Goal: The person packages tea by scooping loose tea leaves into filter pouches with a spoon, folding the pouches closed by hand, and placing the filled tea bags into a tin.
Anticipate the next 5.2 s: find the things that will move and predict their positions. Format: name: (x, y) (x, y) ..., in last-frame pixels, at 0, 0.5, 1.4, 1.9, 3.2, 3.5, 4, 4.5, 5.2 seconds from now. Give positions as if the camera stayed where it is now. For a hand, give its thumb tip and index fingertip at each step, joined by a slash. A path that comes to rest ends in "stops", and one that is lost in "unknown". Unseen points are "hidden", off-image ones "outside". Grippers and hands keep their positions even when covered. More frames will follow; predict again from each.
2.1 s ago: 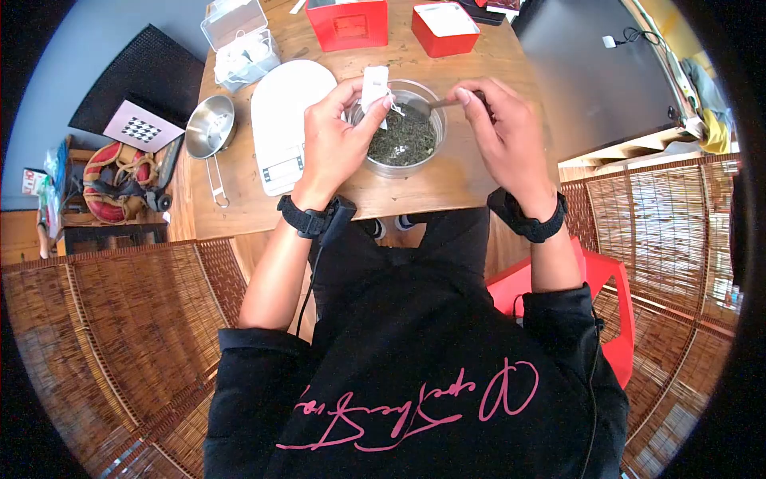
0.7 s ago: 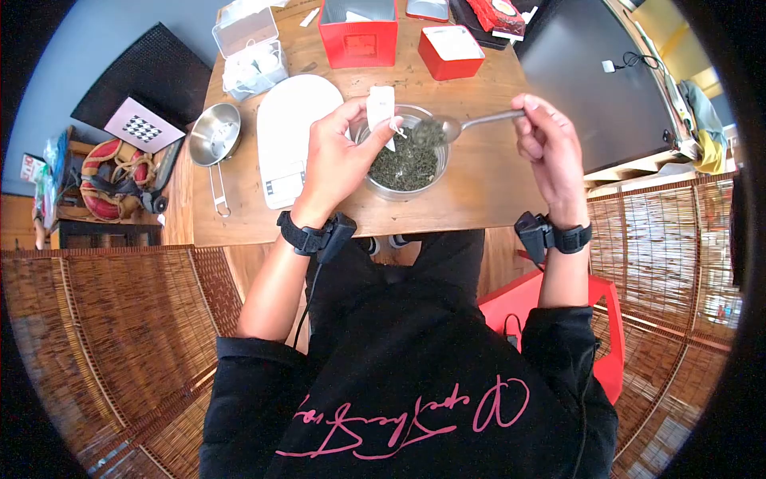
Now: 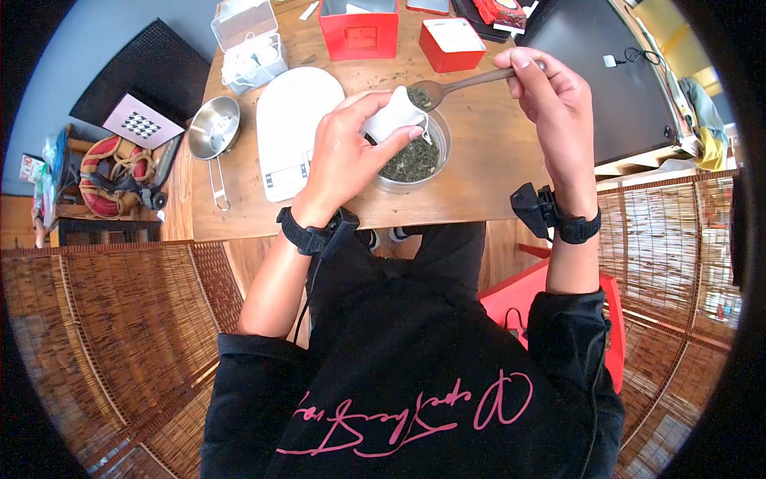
long brown spoon: (457, 85) (454, 97) (450, 124) (430, 147) (444, 112) (446, 132) (415, 158) (439, 151) (438, 117)
white tea filter pouch: (395, 119) (403, 126) (397, 126) (396, 125) (394, 138) (394, 135) (393, 132) (393, 132) (390, 141)
left hand: (415, 132)/(399, 101) (421, 144)/(407, 105) (379, 125)/(380, 115) (379, 128)/(377, 118) (376, 141)/(379, 133) (375, 139)/(375, 130) (375, 135)/(375, 129) (375, 136)/(374, 132) (372, 146)/(372, 139)
right hand: (517, 55)/(493, 61) (482, 74)/(469, 76) (493, 96)/(479, 96) (442, 135)/(436, 143) (490, 91)/(472, 92) (492, 107)/(476, 105) (433, 151)/(422, 151) (478, 128)/(460, 133) (478, 105)/(465, 102)

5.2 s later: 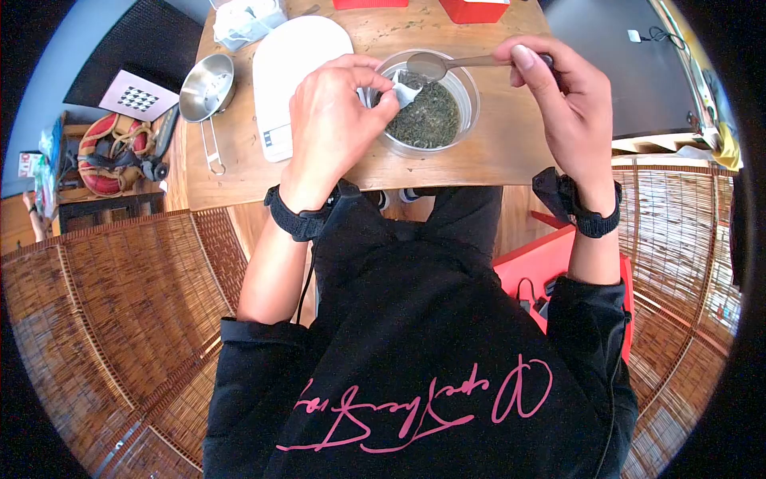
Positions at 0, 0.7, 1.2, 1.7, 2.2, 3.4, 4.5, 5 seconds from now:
long brown spoon: (467, 62) (463, 98) (449, 116) (475, 65) (443, 74) (440, 94) (475, 71) (465, 70)
white tea filter pouch: (406, 91) (405, 86) (406, 86) (405, 90) (405, 91) (402, 72) (408, 96) (410, 97)
left hand: (385, 96)/(385, 89) (385, 93)/(384, 90) (385, 95)/(385, 91) (385, 98)/(387, 89) (385, 100)/(385, 91) (383, 80)/(379, 75) (391, 100)/(389, 90) (390, 104)/(391, 96)
right hand: (517, 52)/(499, 48) (493, 81)/(484, 86) (482, 93)/(462, 101) (542, 52)/(519, 51) (485, 63)/(474, 64) (466, 98)/(459, 94) (541, 57)/(521, 55) (505, 57)/(495, 61)

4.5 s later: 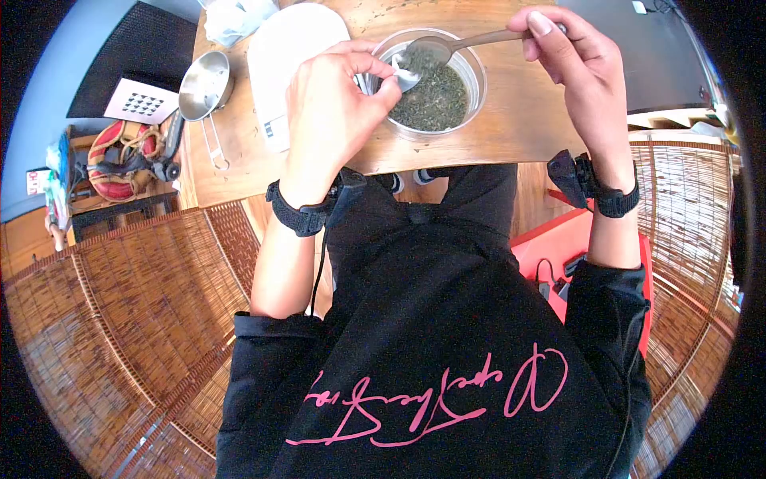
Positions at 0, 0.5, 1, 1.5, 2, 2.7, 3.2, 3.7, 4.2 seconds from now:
long brown spoon: (472, 41) (458, 39) (446, 43) (441, 48) (463, 82) (476, 73) (477, 37) (461, 39) (453, 49)
right hand: (541, 21)/(519, 21) (499, 21)/(489, 27) (480, 23)/(474, 32) (479, 27)/(470, 27) (498, 54)/(484, 61) (527, 39)/(507, 51) (543, 14)/(520, 19) (514, 22)/(499, 28) (503, 38)/(492, 44)

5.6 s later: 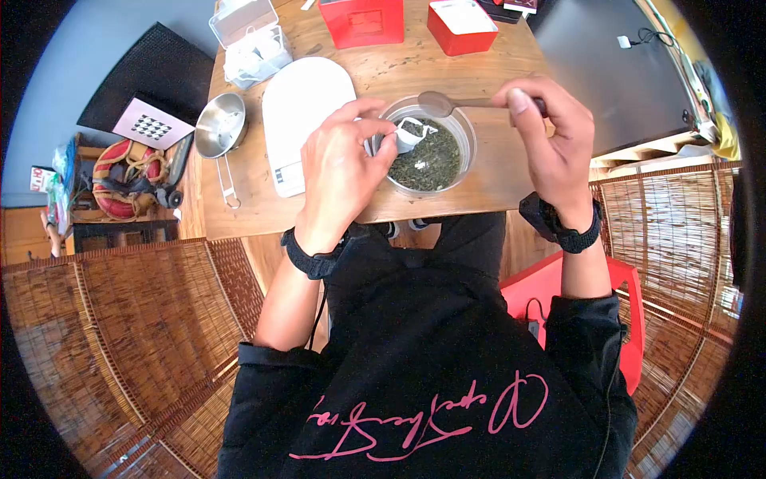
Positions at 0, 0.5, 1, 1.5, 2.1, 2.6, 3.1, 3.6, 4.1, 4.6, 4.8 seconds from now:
long brown spoon: (472, 103) (453, 129) stops
white tea filter pouch: (410, 134) (412, 121) (422, 126) (441, 143) (436, 140) (435, 137) (436, 137) (424, 124) (350, 5) outside outside
left hand: (387, 138)/(389, 130) (388, 120)/(388, 112) (395, 124)/(396, 117) (419, 130)/(418, 116) (430, 133)/(429, 118) (437, 140)/(437, 117) (449, 148)/(443, 118) (423, 107)/(417, 89) (332, 13)/(328, 5) outside outside
right hand: (511, 95)/(500, 98) (473, 126)/(472, 122) (458, 128)/(457, 118) (451, 127)/(447, 118) (452, 122)/(447, 116) (454, 115)/(451, 105) (454, 111)/(454, 102) (477, 105)/(477, 97) (466, 350)/(456, 340) (500, 365)/(486, 360) (493, 365)/(474, 355)

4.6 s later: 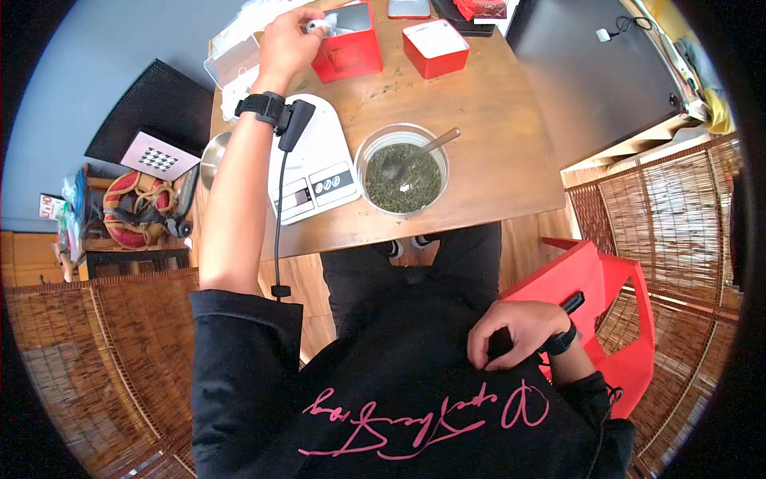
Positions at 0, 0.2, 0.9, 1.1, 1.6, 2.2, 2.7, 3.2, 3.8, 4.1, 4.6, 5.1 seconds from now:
white tea filter pouch: hidden hidden hidden hidden (448, 42) (443, 36) (479, 80) (407, 164) (408, 201) (405, 196) (415, 211) (392, 178)
left hand: (322, 27)/(317, 17) (328, 28)/(324, 19) (422, 27)/(425, 17) (437, 45)/(435, 40) (434, 44)/(428, 42) (430, 24)/(427, 24) (455, 79)/(452, 79) (395, 177)/(388, 172) (393, 212)/(388, 205) (387, 214)/(381, 207) (410, 229)/(417, 171) (393, 205)/(383, 167)
right hand: (490, 370)/(476, 365) (481, 370)/(461, 361) (510, 367)/(487, 363) (513, 360)/(493, 352) (503, 333)/(482, 318) (483, 293)/(470, 282) (510, 157)/(500, 151) (430, 179)/(423, 170) (419, 204)/(423, 205) (430, 205)/(432, 201) (429, 212)/(429, 208) (449, 156)/(457, 147)

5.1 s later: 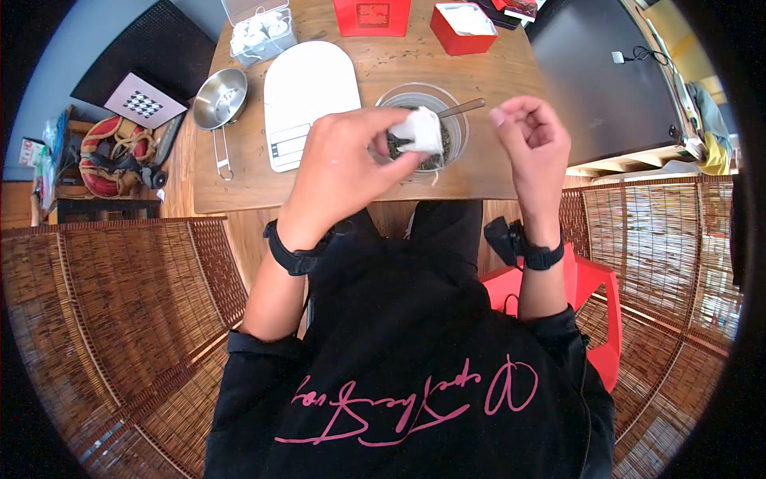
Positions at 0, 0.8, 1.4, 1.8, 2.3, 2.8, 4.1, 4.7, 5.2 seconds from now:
long brown spoon: (455, 110) (501, 88) (479, 106) (467, 110) (463, 112) (462, 112) (465, 115) (456, 127) (424, 145)
white tea filter pouch: (420, 131) (406, 110) (408, 119) (409, 121) (410, 123) (415, 122) (413, 132) (405, 110) (402, 108)
left hand: (416, 158)/(413, 118) (409, 132)/(400, 94) (421, 137)/(416, 98) (425, 140)/(431, 101) (418, 134)/(427, 98) (421, 143)/(415, 110) (400, 118)/(402, 110) (387, 109)/(384, 97) (386, 110)/(383, 102)
right hand: (479, 121)/(487, 115) (576, 84)/(555, 76) (527, 92)/(511, 87) (502, 101)/(491, 93) (500, 100)/(492, 92) (494, 101)/(489, 94) (502, 105)/(500, 98) (479, 121)/(481, 115) (456, 130)/(448, 130)

